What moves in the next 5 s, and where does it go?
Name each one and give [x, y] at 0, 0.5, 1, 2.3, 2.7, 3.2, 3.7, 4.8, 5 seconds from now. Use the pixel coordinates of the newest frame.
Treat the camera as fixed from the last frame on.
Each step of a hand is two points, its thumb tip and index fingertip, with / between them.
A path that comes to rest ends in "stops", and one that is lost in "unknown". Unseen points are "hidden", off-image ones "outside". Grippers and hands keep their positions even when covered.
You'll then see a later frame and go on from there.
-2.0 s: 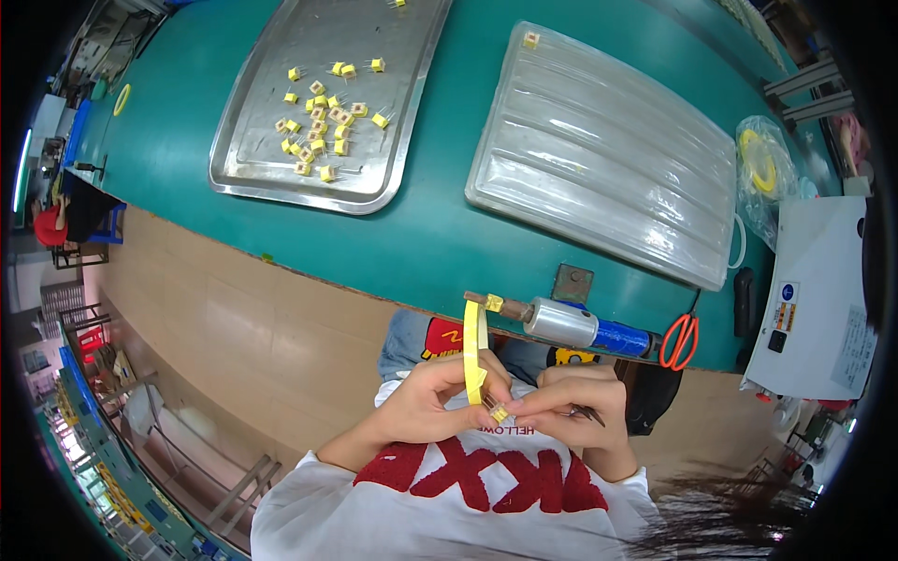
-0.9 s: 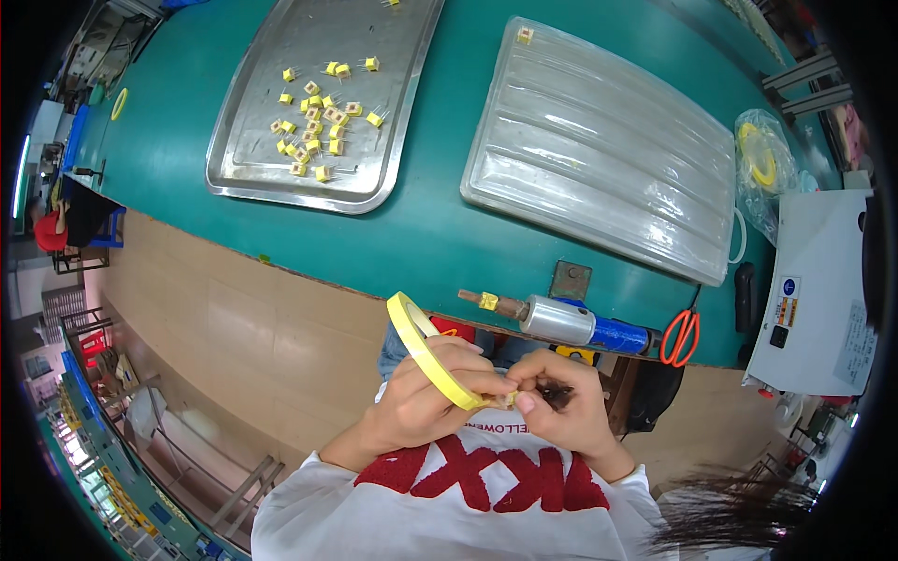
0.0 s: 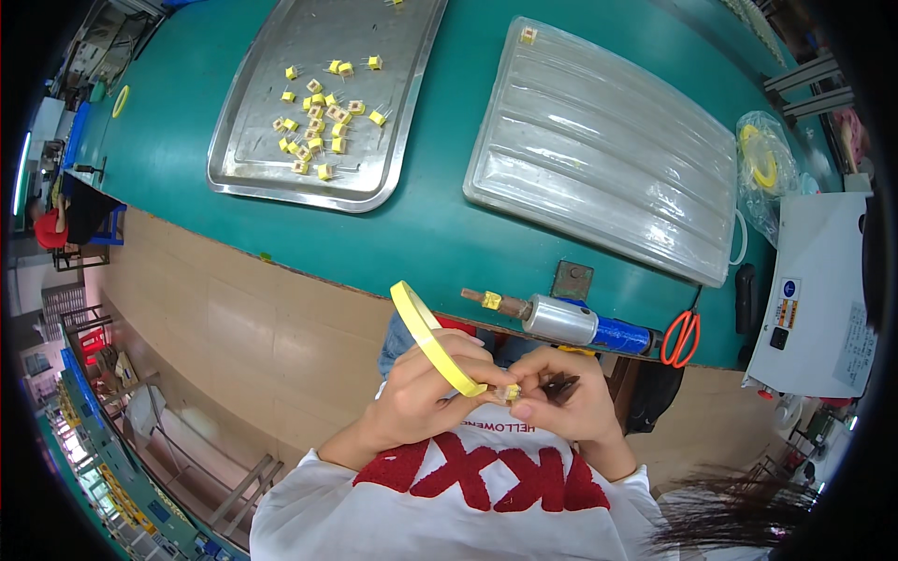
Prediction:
yellow tape roll: [435, 338] [428, 342] [440, 335] [404, 243] [442, 316] [469, 331] [480, 302] [491, 292] [490, 291]
small yellow transformer with pins: [508, 393] [513, 384] [502, 403] [474, 295] [481, 295] [481, 295] [481, 295] [485, 310] [489, 314]
black thread snips: [558, 386] [563, 380] [563, 386] hidden hidden [504, 423] [540, 258] [523, 309] [547, 290]
left hand: [499, 390]/[503, 376] [501, 385]/[503, 370] [496, 404]/[500, 386] [482, 301]/[472, 271] [480, 381]/[479, 342] [491, 381]/[488, 352] [480, 329]/[497, 343] [485, 332]/[483, 360] [486, 333]/[490, 351]
right hand: [509, 407]/[506, 378] [513, 400]/[508, 379] [511, 409]/[504, 390] [521, 390]/[515, 367] [501, 380]/[501, 354] [496, 396]/[487, 385] [504, 290]/[517, 271] [516, 335]/[492, 289] [521, 321]/[500, 298]

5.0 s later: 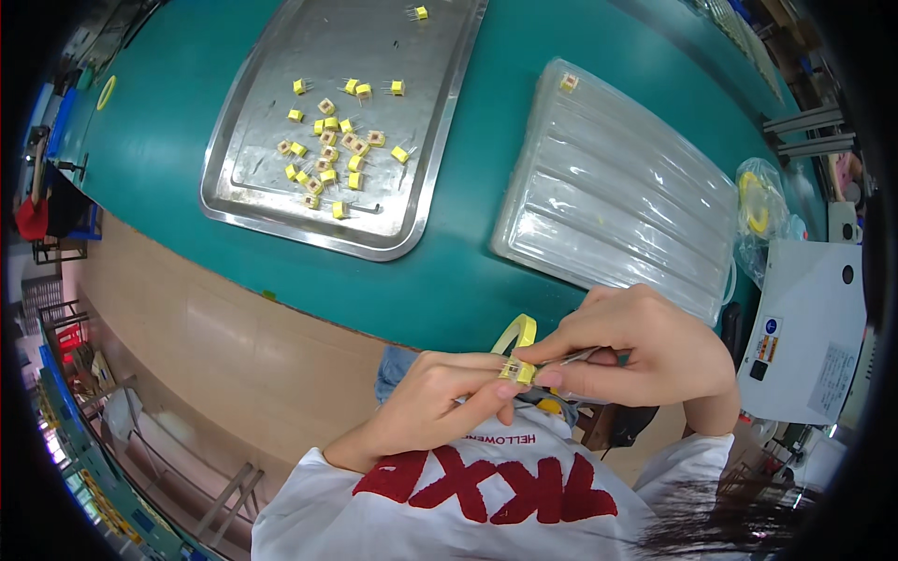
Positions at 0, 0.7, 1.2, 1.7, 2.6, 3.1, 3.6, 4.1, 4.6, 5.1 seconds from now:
yellow tape roll: [514, 345] [514, 351] [479, 364] [501, 337] [499, 324] [492, 353] [477, 389] [492, 363] [508, 343] [497, 359]
small yellow transformer with pins: [518, 372] [513, 359] [495, 333] [504, 317] [503, 339] [506, 341] [518, 322] [511, 340] [512, 327] [508, 337]
black thread snips: [578, 356] [649, 417] [678, 443] [669, 369] [697, 331] [710, 358] [668, 380] [739, 367] [667, 386] [740, 342]
hand-crank winder with blue and silver body: [600, 384] [600, 384] [589, 362] [591, 348] [594, 361] [595, 363] [600, 350] [600, 361] stops
left hand: [513, 387]/[511, 398] [508, 385]/[521, 390] [485, 416]/[496, 415] [499, 378]/[501, 389] [501, 371]/[503, 379] [493, 395]/[491, 404] [483, 438]/[469, 444] [497, 410]/[492, 410] [505, 384]/[513, 384] [493, 406]/[499, 412]
right hand: [554, 385]/[535, 362] [619, 345]/[600, 326] [653, 453]/[661, 418] [643, 369]/[649, 361] [695, 339]/[693, 326] [729, 368]/[722, 361] [635, 397]/[651, 382] [724, 364]/[718, 343] [641, 374]/[646, 363] [730, 321]/[721, 337]

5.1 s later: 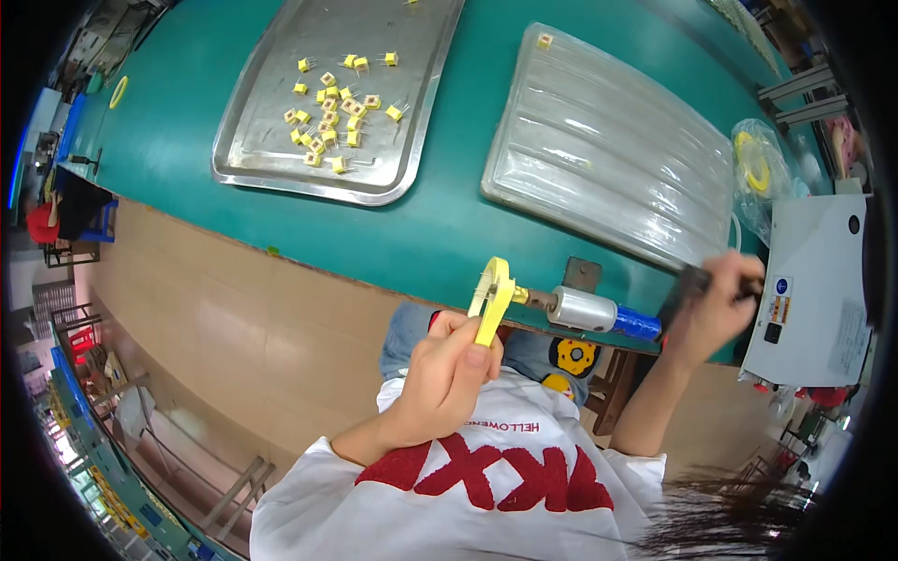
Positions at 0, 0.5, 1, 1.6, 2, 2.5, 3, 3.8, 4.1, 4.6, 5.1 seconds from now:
yellow tape roll: [490, 302] [501, 280] [492, 271] [471, 268] [479, 263] [478, 230] [238, 171] [501, 344] [479, 340] [486, 341] [460, 333]
small yellow transformer with pins: [505, 290] [508, 289] [514, 289] [514, 287] [514, 287] [525, 287] [336, 153] stops
small yellow transformer with pins: [544, 41] [544, 41] [544, 41] [544, 41] [544, 41] [544, 41] [544, 41] [526, 405] [505, 401] [507, 406] [508, 397]
black thread snips: [747, 288] [672, 334] [672, 357] [531, 309] [595, 268] [673, 210] [598, 61] [588, 418] [583, 398] [568, 396] [568, 387]
left hand: [486, 348]/[496, 362] [499, 320]/[504, 339] [495, 303]/[511, 319] [488, 298]/[508, 315] [496, 299]/[506, 319] [515, 303]/[502, 254] [284, 177]/[266, 141] [519, 417]/[528, 384] [503, 423]/[512, 389] [512, 416]/[515, 393] [518, 400]/[514, 380]
right hand: [733, 266]/[726, 284] [650, 307]/[660, 333] [658, 339]/[669, 342] [572, 352]/[554, 311] [562, 338]/[545, 303] [648, 222]/[663, 176] [578, 63]/[585, 41] [539, 405]/[527, 381] [537, 406]/[531, 383] [523, 410]/[509, 397] [522, 395]/[509, 388]

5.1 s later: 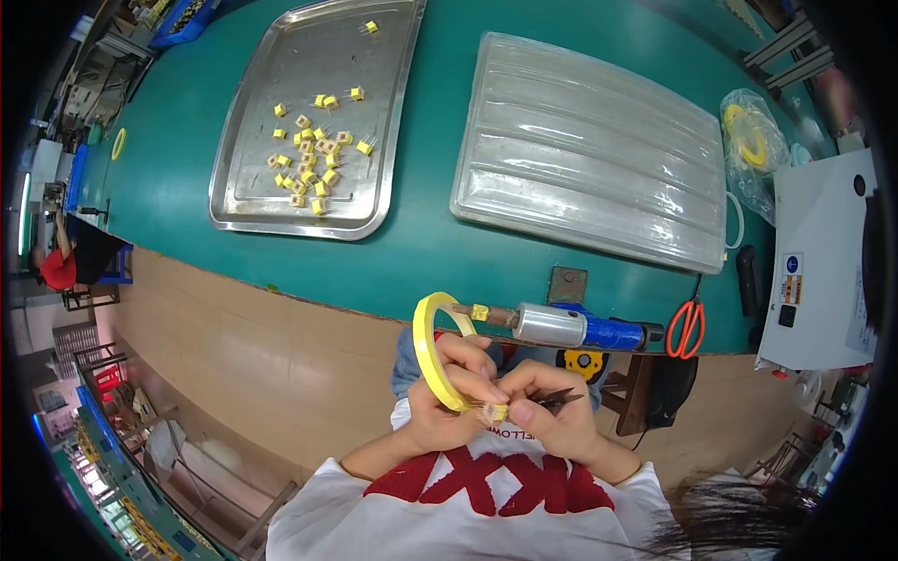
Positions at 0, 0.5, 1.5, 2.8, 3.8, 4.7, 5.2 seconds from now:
yellow tape roll: [445, 352] [437, 355] [431, 346] [465, 357] [430, 363] [429, 358] [422, 363]
black thread snips: [556, 400] [551, 400] [554, 388] [593, 398] [550, 402] [546, 400] [543, 399]
left hand: [508, 414]/[500, 395] [513, 407]/[503, 392] [506, 398]/[494, 378] [495, 425]/[494, 393] stops
right hand: [507, 410]/[497, 403] [504, 407]/[496, 398] [497, 411]/[489, 383] [514, 425]/[510, 399] [509, 416]/[511, 390] [505, 422]/[498, 384] [507, 423]/[494, 386]

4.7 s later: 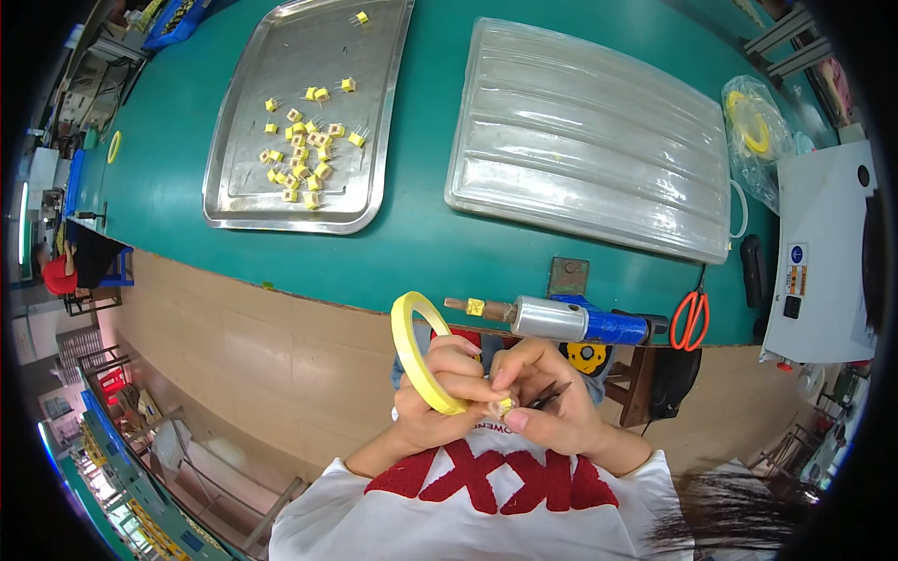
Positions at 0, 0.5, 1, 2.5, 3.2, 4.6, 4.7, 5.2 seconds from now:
yellow tape roll: [427, 353] [420, 358] [417, 359] [442, 340] [431, 343] [443, 337] [400, 291] [414, 258]
small yellow transformer with pins: [502, 405] [501, 405] [499, 406] [489, 396] [498, 394] [463, 402] [423, 345] [452, 304]
black thread snips: [547, 396] [544, 394] [544, 395] [565, 397] [561, 383] [537, 442] [575, 443] [574, 414]
left hand: [507, 399]/[497, 388] [508, 394]/[498, 390] [506, 393]/[497, 390] [500, 408]/[490, 379] [511, 397]/[501, 374] [471, 401]/[471, 379] [454, 348]/[440, 322] [477, 309]/[464, 280]
right hand: [505, 419]/[497, 379] [507, 419]/[493, 381] [508, 420]/[494, 382] [512, 415]/[504, 386] [514, 409]/[512, 385] [525, 408]/[502, 398] [520, 411]/[512, 396] [532, 391]/[526, 376]

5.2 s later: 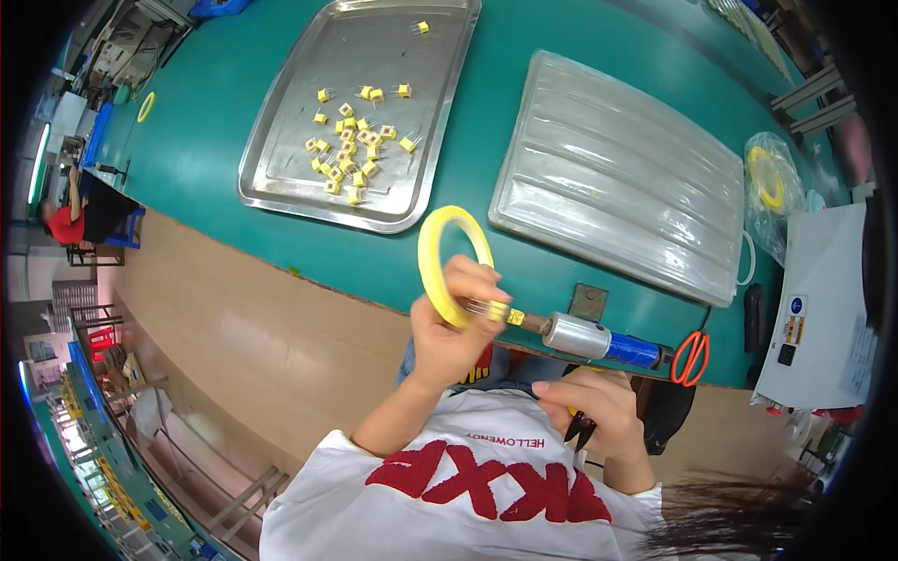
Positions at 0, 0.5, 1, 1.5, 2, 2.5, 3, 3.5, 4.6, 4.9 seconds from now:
yellow tape roll: [455, 266] [460, 339] [476, 345] [490, 339] [495, 322] [495, 315] [495, 313] [495, 313] [492, 330] [498, 322]
black thread snips: [579, 429] [569, 415] [540, 421] [587, 297] [573, 284] [613, 324] [551, 344] [573, 311] [711, 432] [705, 329]
left hand: [507, 321]/[498, 293] [487, 394]/[498, 354] [487, 405]/[490, 376] [505, 352]/[505, 387] [508, 340]/[496, 383] [507, 341]/[497, 381] [505, 341]/[495, 379] [508, 343]/[495, 379] [483, 376]/[500, 371] [493, 370]/[510, 369]
right hand: [542, 405]/[541, 390] [520, 389]/[524, 364] [502, 394]/[508, 383] [531, 310]/[546, 302] [532, 305]/[545, 298] [550, 325]/[543, 300] [537, 344]/[529, 304] [532, 336]/[525, 313] [667, 433]/[682, 403] [674, 337]/[688, 322]

